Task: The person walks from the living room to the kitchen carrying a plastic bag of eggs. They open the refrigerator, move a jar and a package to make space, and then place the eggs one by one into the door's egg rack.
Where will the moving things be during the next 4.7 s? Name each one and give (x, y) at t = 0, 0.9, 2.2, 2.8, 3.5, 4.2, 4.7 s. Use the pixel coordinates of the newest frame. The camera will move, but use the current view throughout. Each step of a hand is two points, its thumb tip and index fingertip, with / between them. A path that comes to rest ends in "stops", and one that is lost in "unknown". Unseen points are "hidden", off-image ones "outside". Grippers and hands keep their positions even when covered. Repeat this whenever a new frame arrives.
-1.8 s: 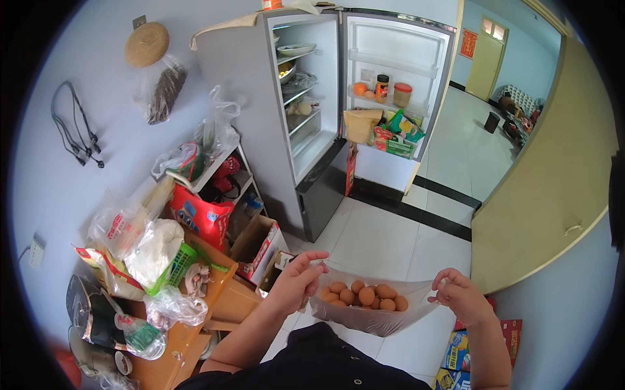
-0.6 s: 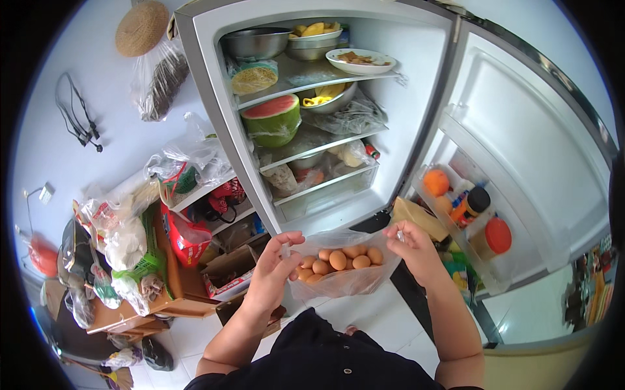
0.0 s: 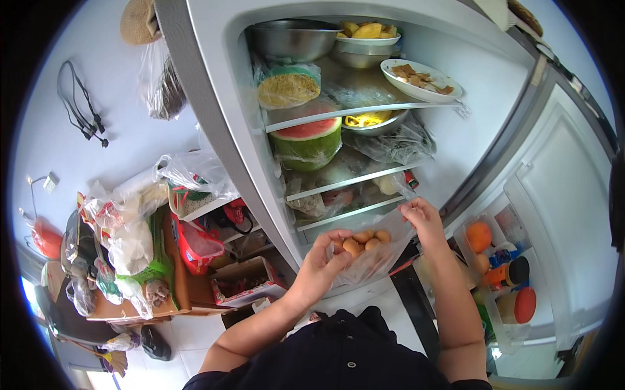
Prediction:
clear plastic bag of eggs: (366, 250) (363, 233) (364, 237) (374, 237) (375, 231) (372, 217) (367, 221)
refrigerator door: (542, 224) (542, 224) (542, 224) (546, 240) (544, 246) (543, 262) (543, 262)
left hand: (348, 254)/(349, 233) (331, 229)/(330, 213) (338, 227)/(334, 207) (335, 221)/(333, 202) (344, 227)/(346, 208) (348, 233)/(354, 215) (342, 227)/(347, 209)
right hand: (405, 209)/(403, 210) (398, 204)/(398, 201) (374, 267)/(375, 261) (453, 275)/(465, 255) (441, 274)/(457, 255) (367, 247)/(369, 238) (343, 247)/(355, 238)

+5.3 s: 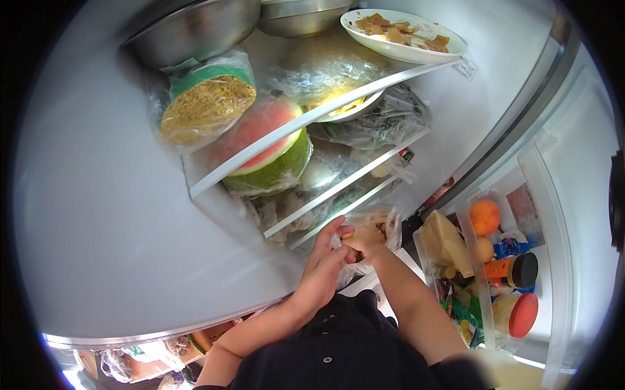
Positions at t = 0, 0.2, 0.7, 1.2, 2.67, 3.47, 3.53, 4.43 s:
clear plastic bag of eggs: (371, 237) (377, 240) (373, 252) (383, 255) (378, 254) (375, 251) stops
handful of three brown eggs: (355, 237) (361, 233) (397, 256) (547, 248) (553, 193) stops
right hand: (343, 242)/(354, 224) (351, 242)/(361, 223) (391, 257)/(393, 236) (511, 260)/(534, 199) (468, 244)/(468, 233) (364, 226)/(375, 216) (364, 226)/(374, 218) (353, 237)/(355, 226)

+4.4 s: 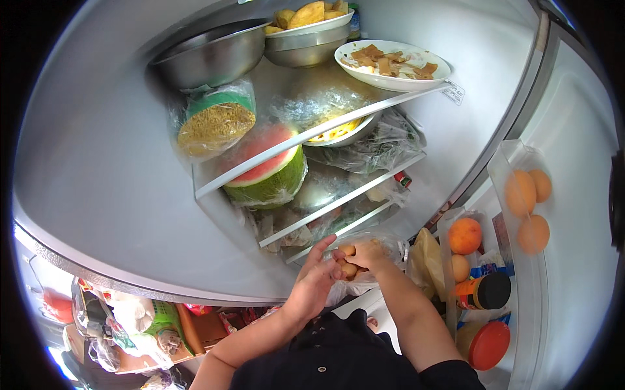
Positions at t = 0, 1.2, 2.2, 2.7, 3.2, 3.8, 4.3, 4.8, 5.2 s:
clear plastic bag of eggs: (355, 265) (358, 272) (353, 274) (361, 272) (367, 276) (365, 278) (367, 277) (373, 278) (366, 280)
refrigerator door: (557, 239) (557, 239) (557, 239) (557, 239) (557, 239) (557, 239) (557, 239) (572, 247) (565, 239)
handful of three brown eggs: (352, 252) (364, 259) (372, 257) (430, 282) (577, 293) (568, 283) (574, 274) stops
right hand: (348, 257)/(351, 247) (348, 252)/(344, 252) (364, 257)/(363, 247) (430, 302)/(419, 264) (567, 298)/(573, 265) (554, 291)/(564, 262) (548, 343)/(580, 314) (567, 333)/(579, 322) (571, 322)/(588, 306)

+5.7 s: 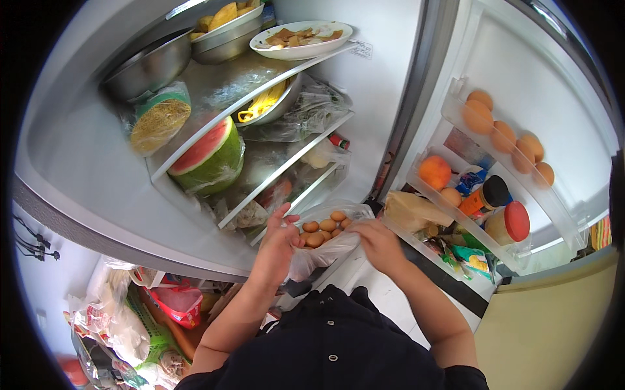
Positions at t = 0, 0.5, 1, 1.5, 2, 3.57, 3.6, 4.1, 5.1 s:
clear plastic bag of eggs: (324, 235) (317, 237) (322, 233) (323, 234) (345, 282) (452, 347) (452, 346) (447, 345) (464, 334)
left hand: (290, 227)/(288, 206) (292, 235)/(292, 213) (291, 234)/(292, 212) (292, 230)/(295, 216) (364, 270)/(361, 268) (420, 323)/(427, 314) (420, 323)/(427, 314) (420, 334)/(424, 327) (451, 331)/(450, 311)
right hand: (361, 235)/(353, 229) (329, 237)/(323, 227) (368, 213)/(369, 213) (371, 206)/(345, 210) (414, 248)/(375, 245) (503, 340)/(461, 317) (503, 340)/(462, 316) (498, 333)/(459, 308) (527, 323)/(497, 289)

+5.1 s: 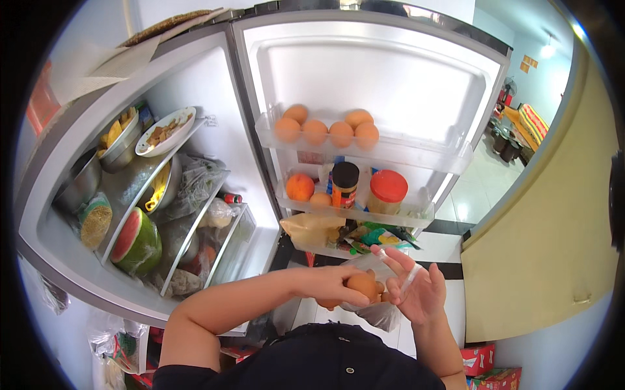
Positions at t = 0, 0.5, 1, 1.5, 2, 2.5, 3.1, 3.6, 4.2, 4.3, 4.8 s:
clear plastic bag of eggs: (373, 300) (393, 293) (401, 298) (402, 302) (395, 300) (379, 292) (360, 292) (368, 289) (376, 293) (376, 297) (373, 302)
handful of three brown eggs: (353, 291) (411, 125) (411, 136) (407, 140) stops
left hand: (366, 304)/(367, 289) (439, 142)/(415, 126) (430, 155)/(416, 143) (421, 162)/(404, 147) (414, 141)/(418, 121) (380, 267)/(385, 252) (295, 267)/(302, 256) (364, 308)/(374, 298) (372, 316)/(378, 310) (369, 323)/(378, 314) (400, 302)/(397, 319)
right hand: (440, 259)/(387, 249) (471, 258)/(414, 244) (483, 271)/(423, 256) (476, 267)/(419, 257) (470, 271)/(412, 258) (442, 257)/(395, 254) (417, 288)/(392, 280) (427, 293)/(396, 285) (434, 302)/(406, 288) (431, 309)/(405, 293) (422, 323)/(399, 298)

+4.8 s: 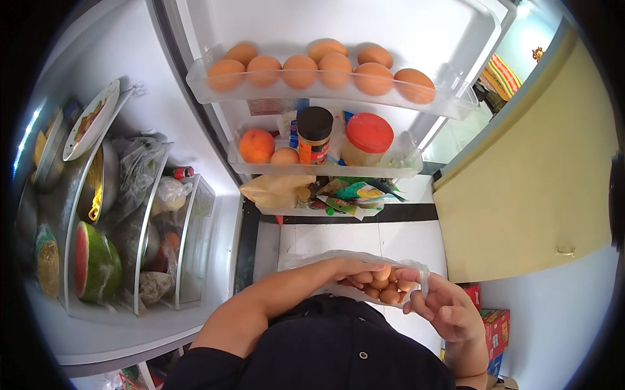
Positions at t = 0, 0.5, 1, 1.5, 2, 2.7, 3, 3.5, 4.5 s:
clear plastic bag of eggs: (376, 287) (391, 288) (398, 279) (396, 273) (392, 265) (410, 274) (399, 279) (385, 264) (365, 251)
handful of three brown eggs: (371, 276) (383, 282) (374, 281) (369, 273) (443, 88) (430, 89) (427, 83) (438, 85) (438, 85)
left hand: (394, 265)/(391, 282) (404, 277)/(406, 286) (387, 274)/(391, 280) (387, 266)/(389, 276) (499, 80)/(452, 84) (446, 95)/(429, 83) (448, 92)/(426, 76) (437, 83)/(419, 75) (392, 263)/(400, 242)
right hand: (443, 311)/(402, 273) (464, 306)/(423, 275) (470, 289)/(429, 262) (481, 271)/(428, 252) (508, 257)/(447, 230) (514, 264)/(449, 236) (505, 262)/(440, 237) (495, 256)/(435, 233) (456, 246)/(417, 239)

